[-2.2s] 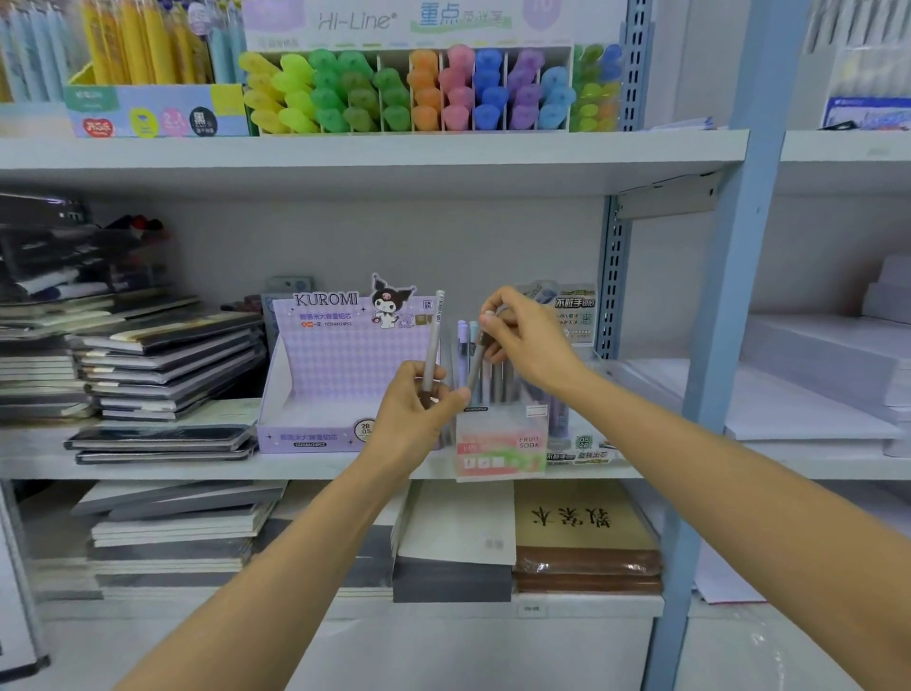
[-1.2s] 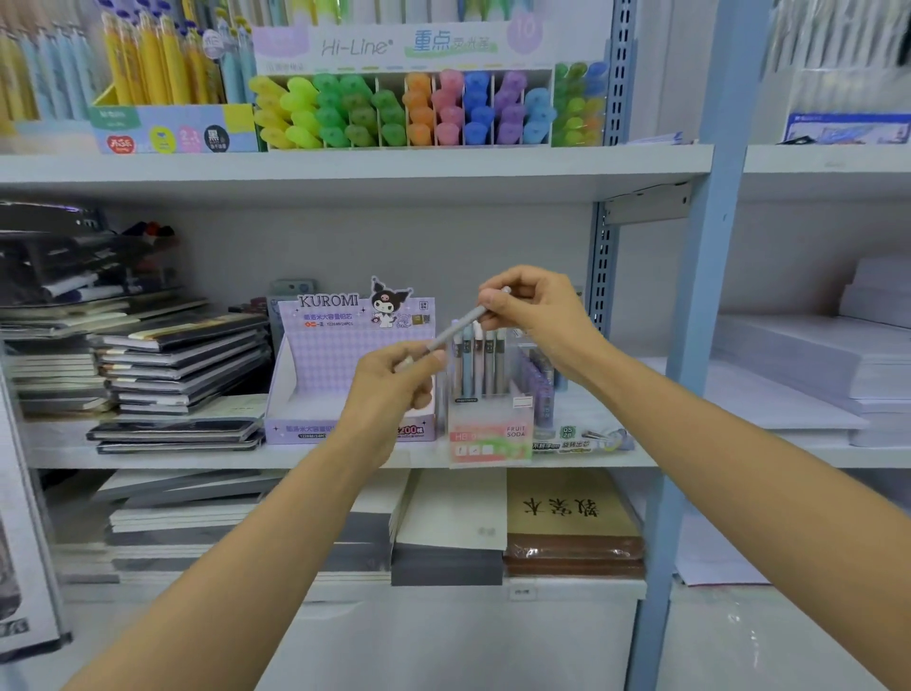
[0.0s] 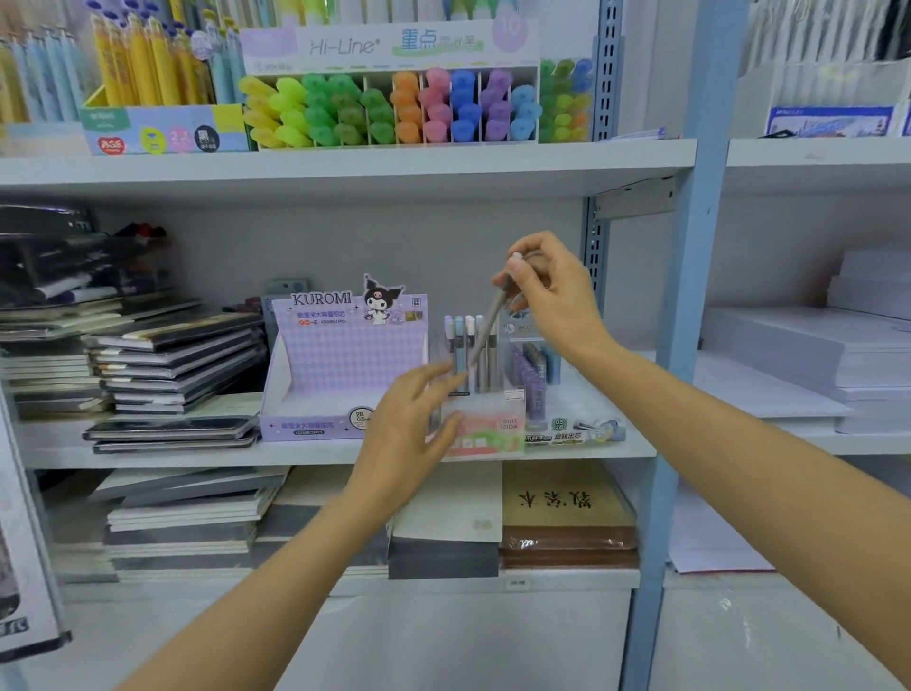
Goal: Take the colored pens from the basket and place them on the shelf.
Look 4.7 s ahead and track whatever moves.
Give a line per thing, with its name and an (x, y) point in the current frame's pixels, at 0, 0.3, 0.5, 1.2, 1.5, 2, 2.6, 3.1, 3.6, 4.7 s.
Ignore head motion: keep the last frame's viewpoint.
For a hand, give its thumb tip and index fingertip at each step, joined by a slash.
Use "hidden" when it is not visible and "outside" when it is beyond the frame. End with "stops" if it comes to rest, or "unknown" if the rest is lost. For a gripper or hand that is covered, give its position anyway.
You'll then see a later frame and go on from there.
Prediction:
gray pen with white cap: (490, 319) (472, 353) (468, 355) (458, 344) stops
left hand: (457, 410)/(463, 369) (447, 428)/(459, 377) (444, 433)/(460, 378) (447, 435)/(452, 365) (424, 457)/(429, 408) outside outside outside outside outside
right hand: (516, 260)/(512, 262) (482, 307)/(480, 312) (472, 316)/(470, 317) (471, 401)/(459, 382) (461, 399)/(452, 369) outside outside outside outside outside

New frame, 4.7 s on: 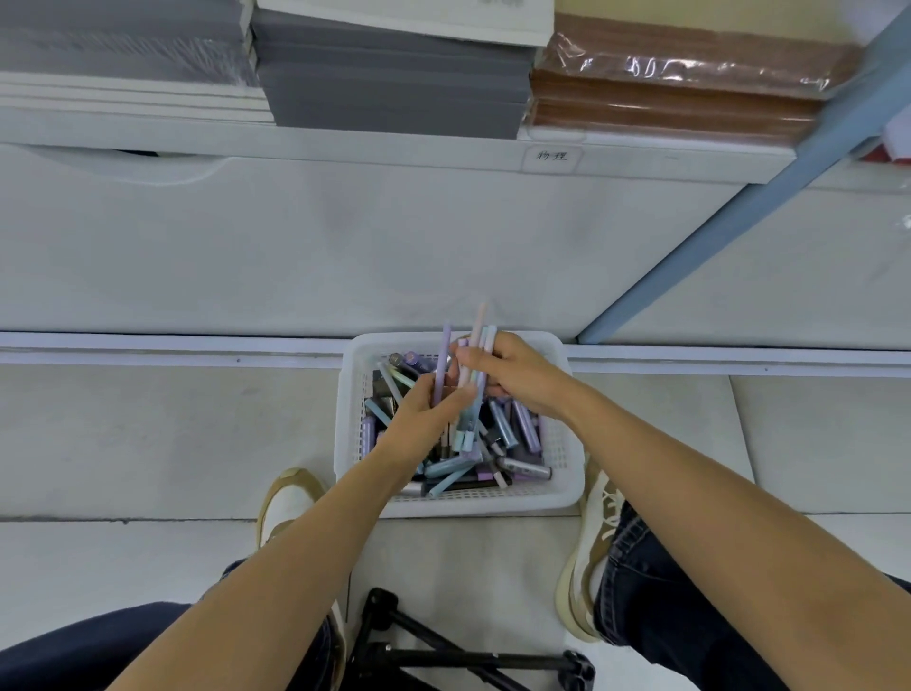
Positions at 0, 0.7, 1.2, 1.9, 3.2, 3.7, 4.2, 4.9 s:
blue-lilac gradient pen: (481, 376) (479, 368) (540, 344) hidden hidden hidden hidden hidden
pale pink pen: (473, 349) (459, 318) (306, 186) hidden hidden hidden hidden hidden
lilac pen: (441, 366) (431, 324) (287, 237) hidden hidden hidden hidden hidden
lilac pen: hidden hidden (375, 383) (189, 89) hidden hidden hidden hidden
left hand: (472, 383)/(467, 389) (474, 332)/(487, 360) (372, 258)/(395, 289) unknown
right hand: (459, 347)/(448, 360) (463, 298)/(451, 287) (531, 215)/(548, 235) unknown

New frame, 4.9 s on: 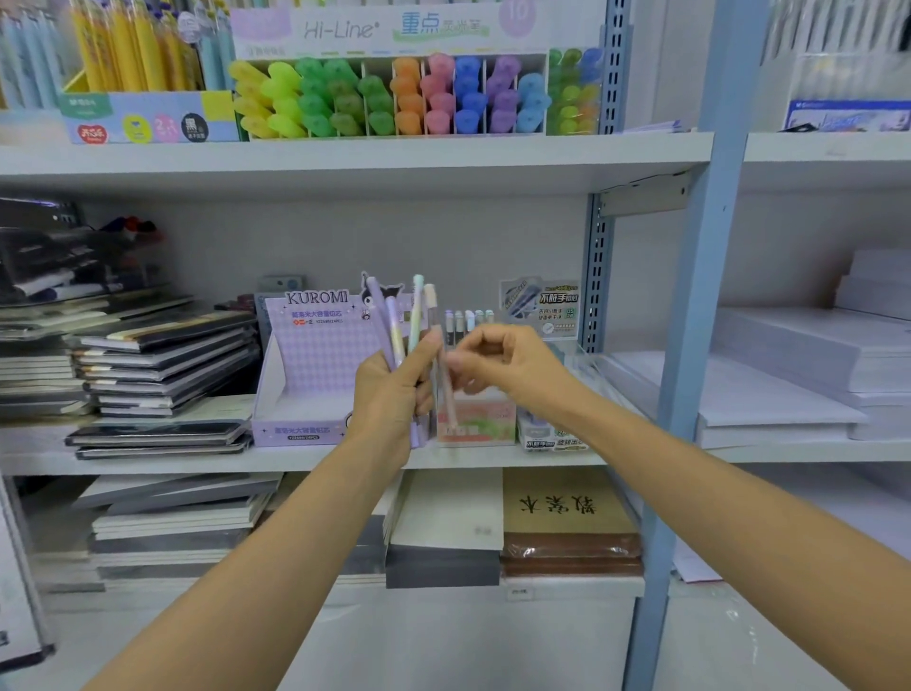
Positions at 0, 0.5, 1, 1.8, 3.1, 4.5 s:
pale pink pen: (440, 356) (500, 312) (491, 346) (474, 356) stops
mint green gradient pen: (416, 322) (439, 320) (433, 335) (454, 346) (482, 379) (491, 351)
lilac pen: (382, 322) (417, 321) (422, 343) (440, 336) (455, 314) (430, 338)
lilac pen: (411, 406) (419, 401) (412, 404) (418, 407) (431, 347) (410, 397)
purple-yellow gradient pen: (397, 342) (419, 340) (412, 352) (427, 357) (439, 338) (407, 362)
left hand: (437, 332)/(428, 357) (442, 332)/(449, 349) (435, 345)/(443, 364) (450, 351)/(466, 369) (475, 339)/(476, 347) (431, 357)/(446, 376)
right hand: (446, 360)/(448, 358) (524, 266)/(522, 261) (504, 310)/(499, 307) (469, 305)/(461, 302) (480, 319)/(466, 313) (495, 320)/(497, 314)

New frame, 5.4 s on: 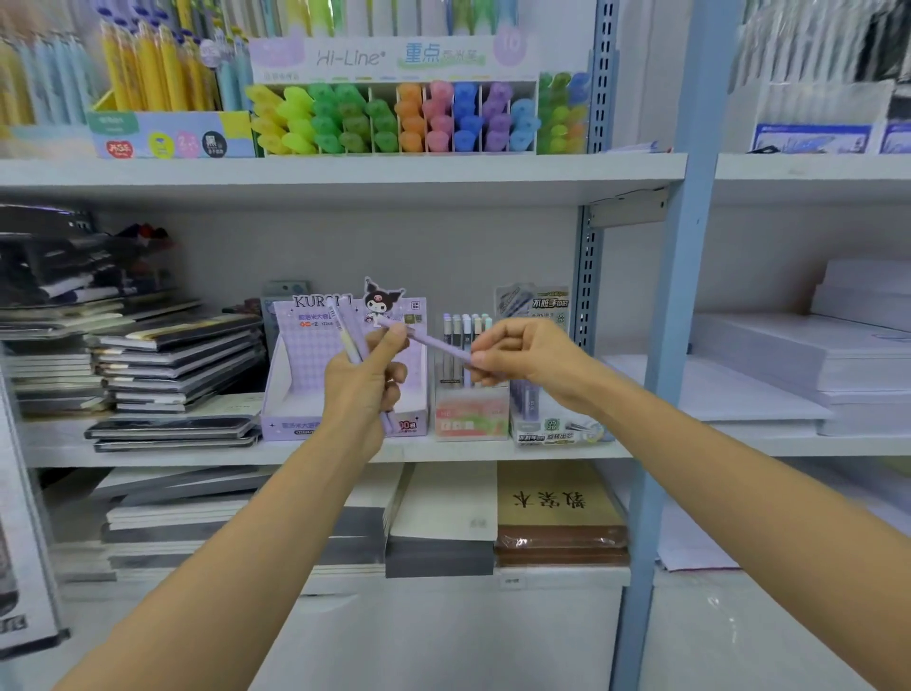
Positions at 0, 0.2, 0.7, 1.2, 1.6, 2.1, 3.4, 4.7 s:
lilac pen: (434, 343) (460, 376) (473, 339) (460, 349) (449, 352) stops
lilac pen: (370, 378) (385, 341) (402, 359) (408, 351) (415, 353) (430, 355) (465, 356) (459, 350)
purple-yellow gradient pen: (347, 342) (372, 334) (382, 338) (382, 356) (388, 358) (401, 362) (418, 322) (421, 339)
left hand: (402, 326)/(404, 334) (431, 332)/(428, 342) (401, 350)/(414, 358) (397, 352)/(416, 353) (406, 354)/(425, 360) (420, 358)/(438, 365) (454, 335)/(454, 345) (420, 358)/(420, 370)
right hand: (475, 363)/(473, 354) (462, 337)/(451, 340) (490, 273)/(484, 275) (469, 306)/(466, 306) (448, 316)/(449, 311) (435, 318)/(429, 309) (458, 304)/(449, 305) (464, 314)/(463, 307)

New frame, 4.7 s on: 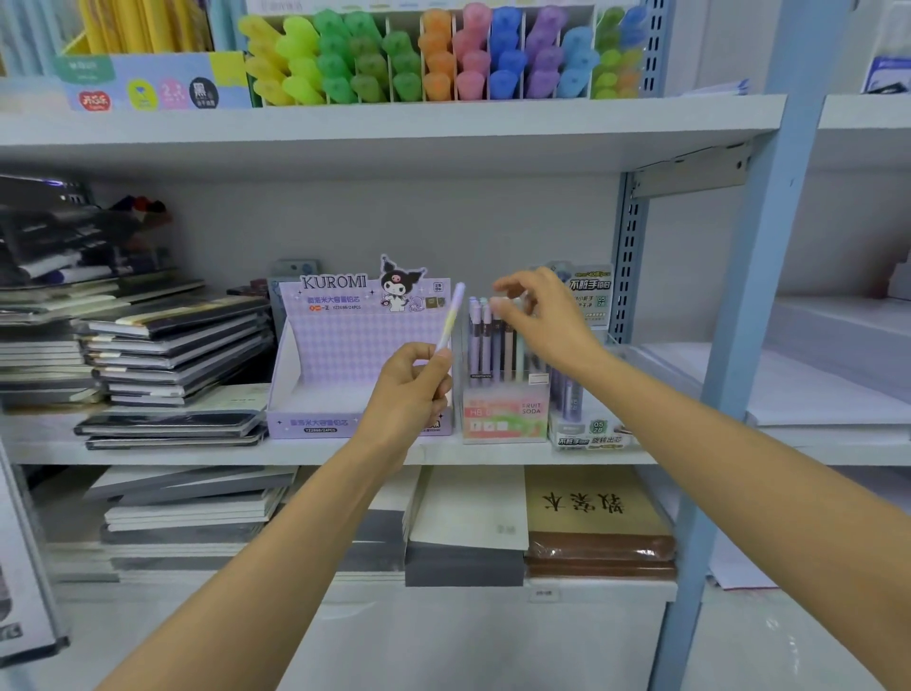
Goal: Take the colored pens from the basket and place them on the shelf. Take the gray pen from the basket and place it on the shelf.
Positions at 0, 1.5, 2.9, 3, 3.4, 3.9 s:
purple-yellow gradient pen: (447, 328) (522, 320) hidden hidden hidden hidden
left hand: (446, 349)/(446, 363) (483, 418)/(487, 368) outside outside outside outside
right hand: (495, 298)/(494, 289) (546, 277)/(541, 278) outside outside outside outside

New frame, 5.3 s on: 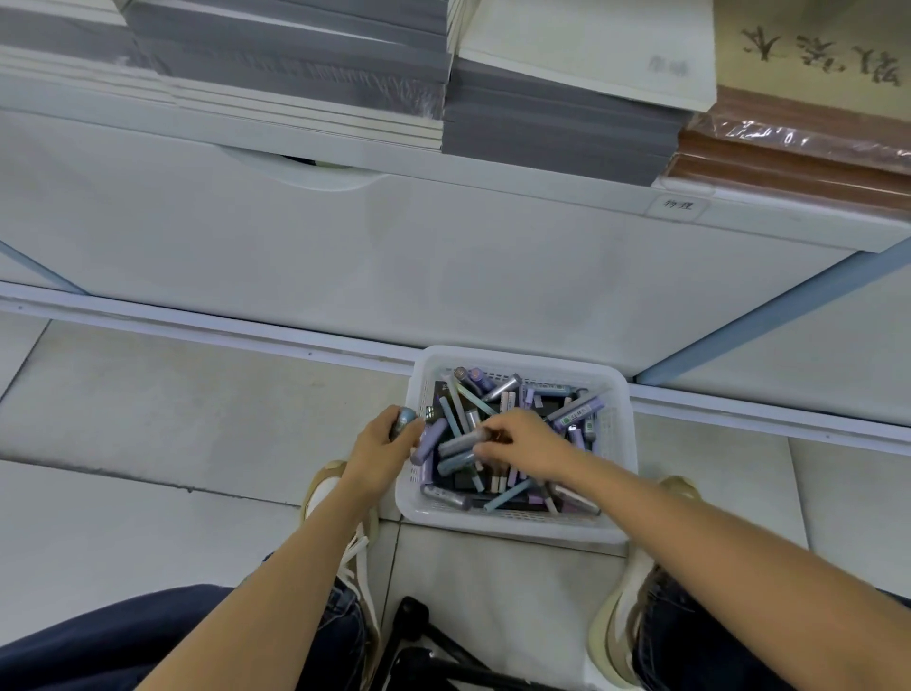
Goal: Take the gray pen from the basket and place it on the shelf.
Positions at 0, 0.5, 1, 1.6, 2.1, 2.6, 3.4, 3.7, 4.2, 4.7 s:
short gray metallic pen: (444, 496) (444, 496) (455, 453) (612, 217) hidden hidden hidden hidden hidden hidden
short silver-gray metallic pen: (464, 442) (421, 423) (387, 412) (575, 194) hidden hidden hidden hidden hidden hidden
short blue metallic pens: (404, 422) (430, 459) (400, 441) (567, 255) hidden hidden hidden hidden hidden hidden
left hand: (420, 421)/(420, 430) (454, 437)/(447, 445) (421, 420)/(417, 421) (642, 209)/(608, 235) unknown
right hand: (472, 448)/(480, 454) (459, 414)/(461, 409) (471, 456)/(465, 445) (653, 212)/(631, 199) unknown

